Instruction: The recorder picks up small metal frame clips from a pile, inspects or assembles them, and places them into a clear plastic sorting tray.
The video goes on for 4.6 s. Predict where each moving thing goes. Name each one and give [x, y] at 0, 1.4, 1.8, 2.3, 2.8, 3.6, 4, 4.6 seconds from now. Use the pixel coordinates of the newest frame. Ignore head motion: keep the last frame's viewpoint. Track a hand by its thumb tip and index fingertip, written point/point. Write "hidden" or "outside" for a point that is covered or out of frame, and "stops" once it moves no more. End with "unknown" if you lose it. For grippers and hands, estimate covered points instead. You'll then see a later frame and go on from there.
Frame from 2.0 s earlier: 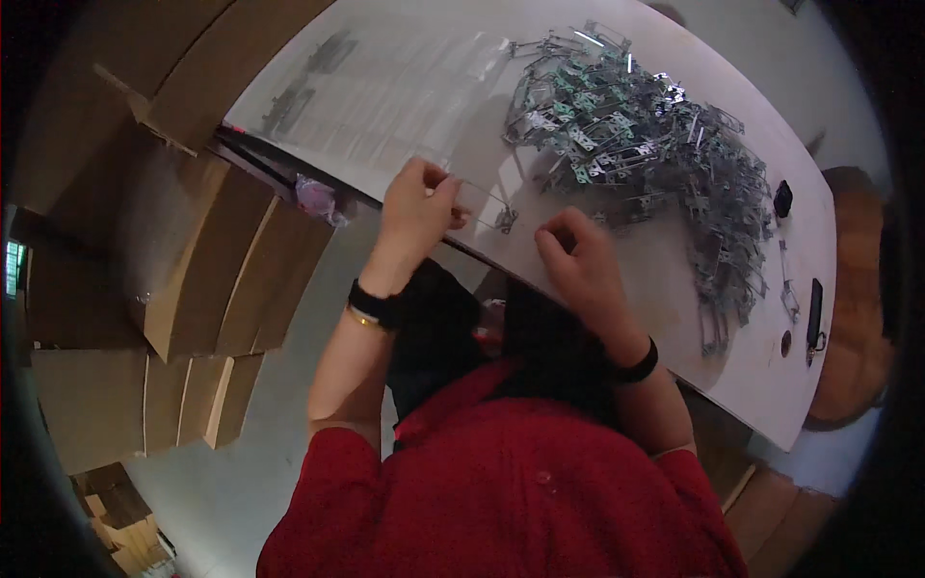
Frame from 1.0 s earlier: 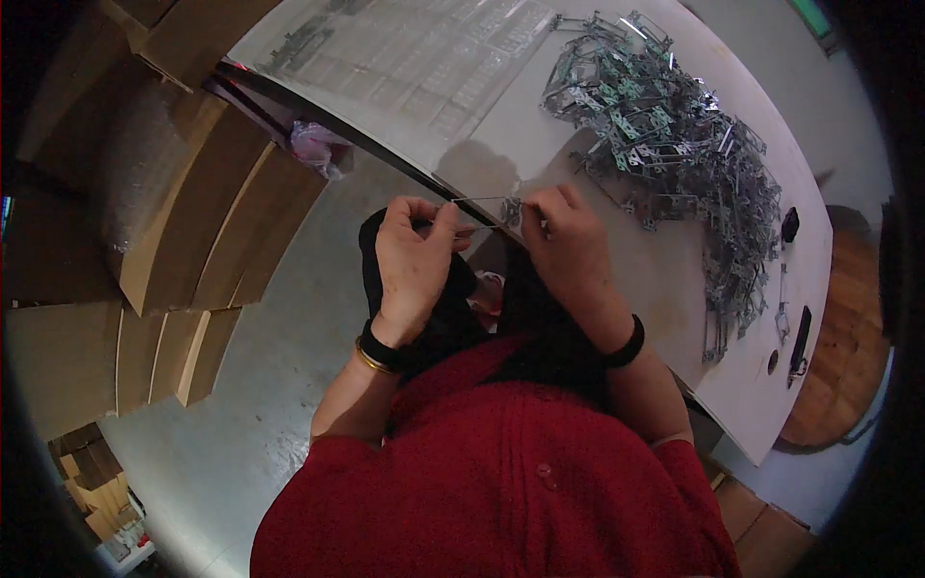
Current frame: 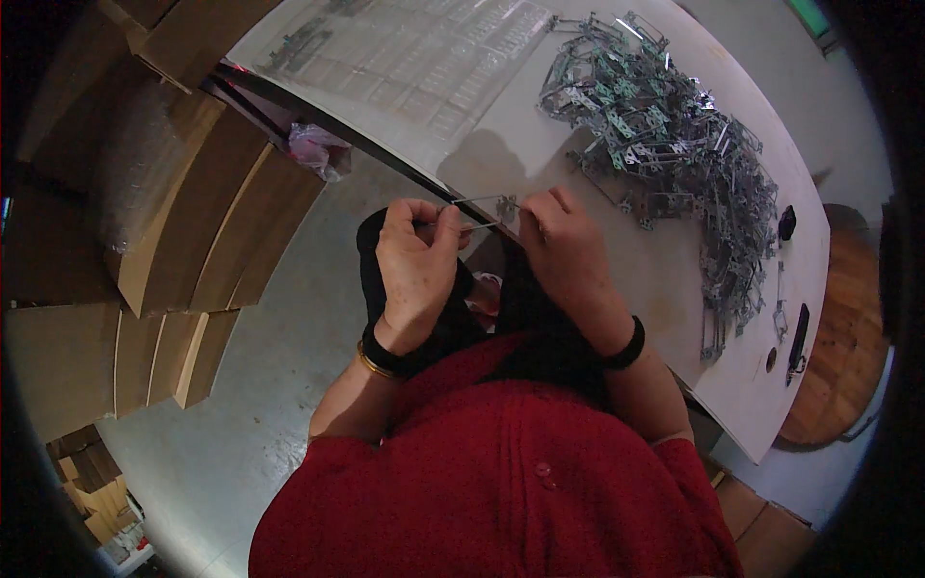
left hand: [451, 210]/[437, 214] [441, 212]/[429, 221] [445, 222]/[432, 229] [447, 235]/[436, 241] [451, 241]/[441, 243] [441, 232]/[434, 240] stops

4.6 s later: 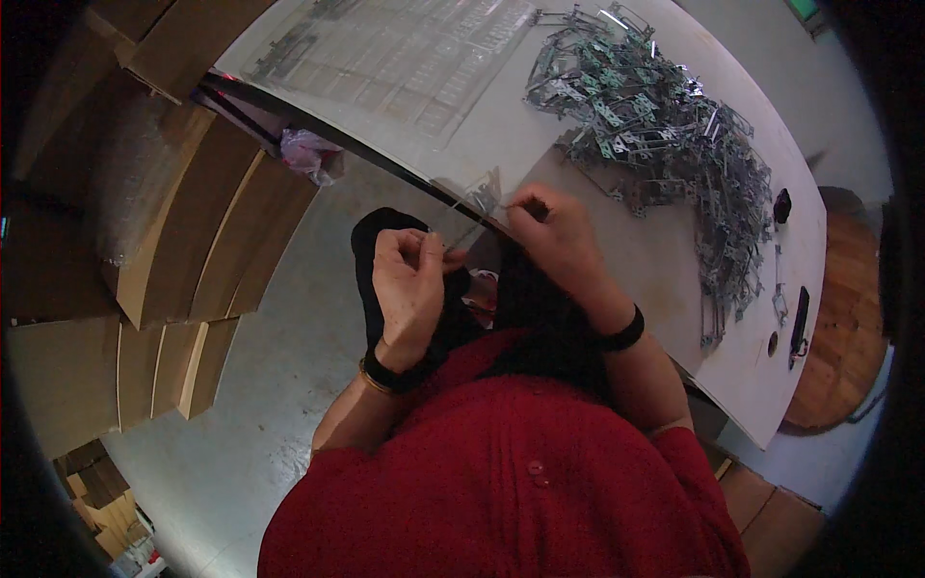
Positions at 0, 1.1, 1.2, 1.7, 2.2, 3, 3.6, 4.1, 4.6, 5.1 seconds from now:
metal frame clip: [462, 218] [497, 166] [496, 163] [515, 144] [515, 144] [369, 57] [310, 42] [322, 55] [315, 49] [313, 56]
thin metal pick: [504, 207] [620, 205] hidden hidden hidden hidden hidden hidden hidden hidden
left hand: [434, 233]/[426, 239] [468, 200]/[469, 184] [477, 196]/[476, 177] [523, 180]/[504, 161] [522, 171]/[511, 166] [361, 95]/[356, 95] [302, 54]/[297, 55] [311, 68]/[308, 67] [295, 66]/[301, 58] [525, 84]/[519, 78]
right hand: [514, 212]/[514, 208] [625, 219]/[626, 218] [625, 217]/[626, 216] [594, 227]/[596, 228] [580, 238]/[581, 238] [592, 241]/[593, 241] [592, 245]/[597, 243] [592, 248]/[595, 246] [590, 248]/[591, 252] [583, 241]/[578, 242]

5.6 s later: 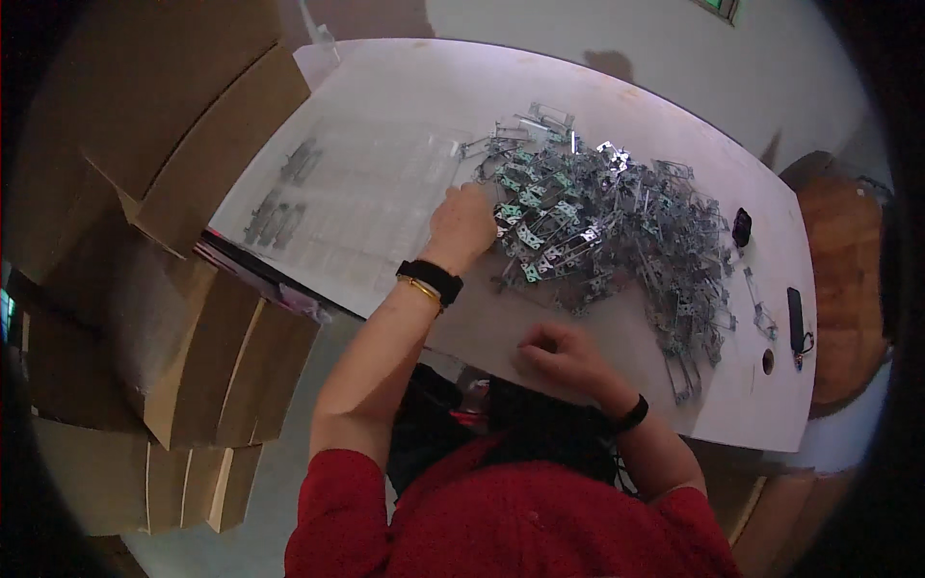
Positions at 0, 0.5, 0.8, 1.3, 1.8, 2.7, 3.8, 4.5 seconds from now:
metal frame clip: hidden hidden hidden hidden [477, 193] [477, 232] [508, 319] [447, 318]
thin metal pick: hidden hidden hidden hidden hidden hidden [543, 314] [568, 298]
left hand: [488, 209]/[471, 202] [474, 204]/[465, 207] [475, 205]/[465, 205] [481, 215]/[470, 205] [473, 230]/[464, 221] [464, 248]/[463, 255] [482, 331]/[483, 335] [419, 324]/[430, 331]
right hand: [526, 352]/[524, 352] [527, 350]/[526, 348] [529, 348]/[531, 346] [537, 346]/[537, 345] [536, 345]/[536, 343] [533, 348]/[531, 346] [553, 320]/[552, 312] [578, 303]/[579, 299]

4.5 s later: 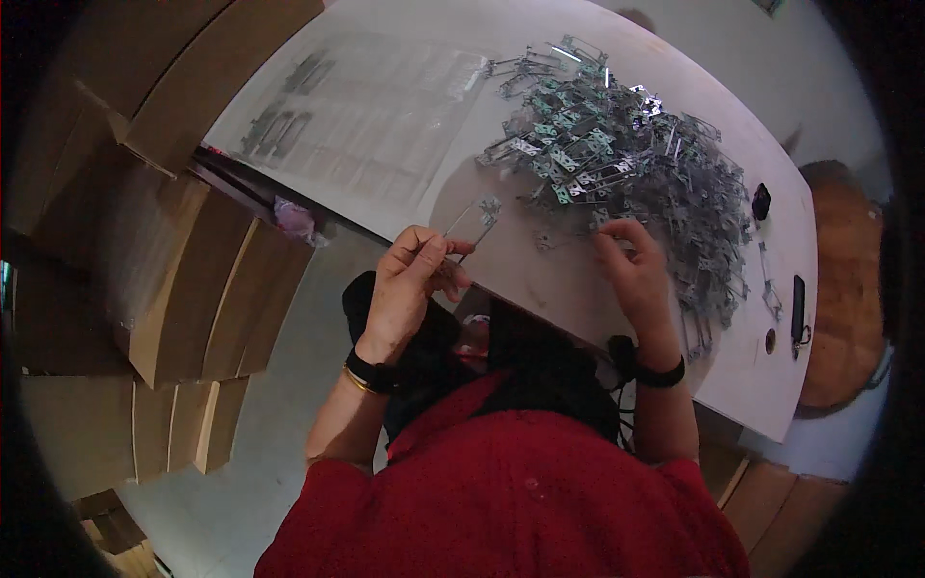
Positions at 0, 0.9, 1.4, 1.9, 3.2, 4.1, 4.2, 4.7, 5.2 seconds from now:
metal frame clip: [467, 234] [469, 271] stops
thin metal pick: [594, 231] [510, 256] [500, 250] [498, 251] [497, 246] [490, 243] stops
left hand: [436, 239]/[447, 248] [462, 293]/[453, 258] [476, 303]/[458, 263] stops
right hand: [604, 238]/[606, 234] [523, 266]/[527, 258] [510, 257]/[515, 253] [504, 258]/[509, 253] [509, 254]/[511, 249] [505, 247]/[502, 241] [512, 250]/[507, 243] [500, 250]/[498, 246] [503, 250]/[502, 247]

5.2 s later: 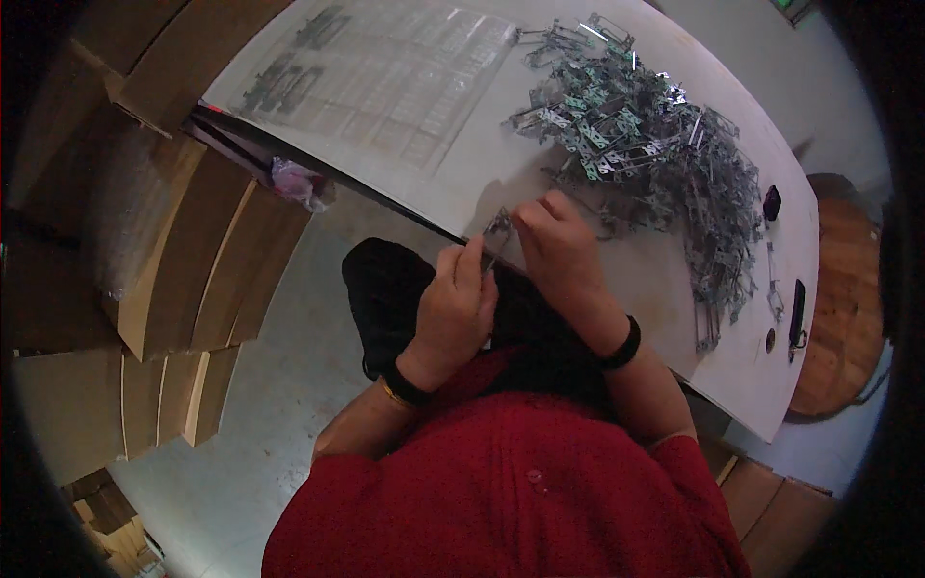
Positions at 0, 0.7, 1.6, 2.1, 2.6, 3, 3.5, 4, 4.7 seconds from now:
metal frame clip: [493, 241] [494, 241] [490, 243] [490, 243] [490, 242] [490, 242] [486, 244] [480, 244] [473, 231]
thin metal pick: [510, 215] [513, 211] [522, 220] [519, 221] [522, 221] [514, 219] [505, 217] [500, 218] [486, 228]
left hand: [489, 278]/[478, 236] [488, 278]/[477, 235] [487, 276]/[474, 234] [486, 276]/[473, 234] [484, 276]/[474, 236] [487, 273]/[475, 233] [486, 275]/[471, 238] [482, 271]/[464, 235] [485, 262]/[452, 232]
right hand: [524, 222]/[524, 218] [521, 217]/[526, 214] [534, 227]/[536, 224] [530, 227]/[534, 223] [533, 228]/[536, 224] [524, 226]/[526, 222] [516, 223]/[519, 218] [511, 220]/[510, 216] [500, 233]/[499, 227]

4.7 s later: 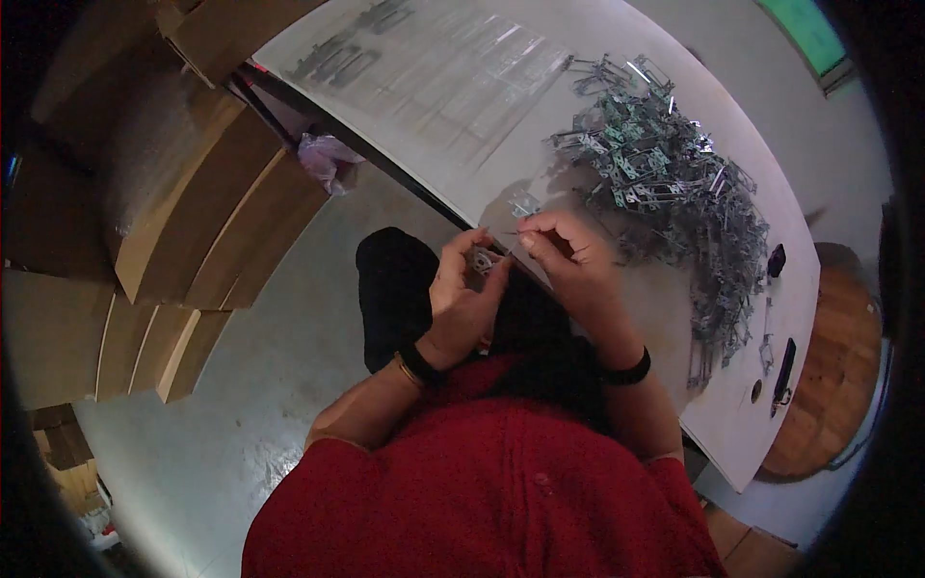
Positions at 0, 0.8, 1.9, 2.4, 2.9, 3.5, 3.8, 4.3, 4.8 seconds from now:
metal frame clip: [500, 236] [504, 233] [504, 230] [482, 219] stops
thin metal pick: [516, 233] [509, 255] [526, 215] [522, 211] [515, 206] [512, 207] [514, 206] [516, 207] [522, 206]
left hand: [506, 267]/[480, 233] [497, 238]/[507, 218] [469, 228]/[471, 223] [444, 235]/[442, 231] [456, 241]/[446, 231] stops
right hand: [528, 240]/[528, 234] [524, 254]/[522, 246] [542, 219]/[541, 216] [537, 216]/[537, 212] [525, 214]/[525, 211] [525, 218]/[527, 219] [526, 225]/[529, 221] [529, 222]/[529, 215] [535, 220]/[533, 213]

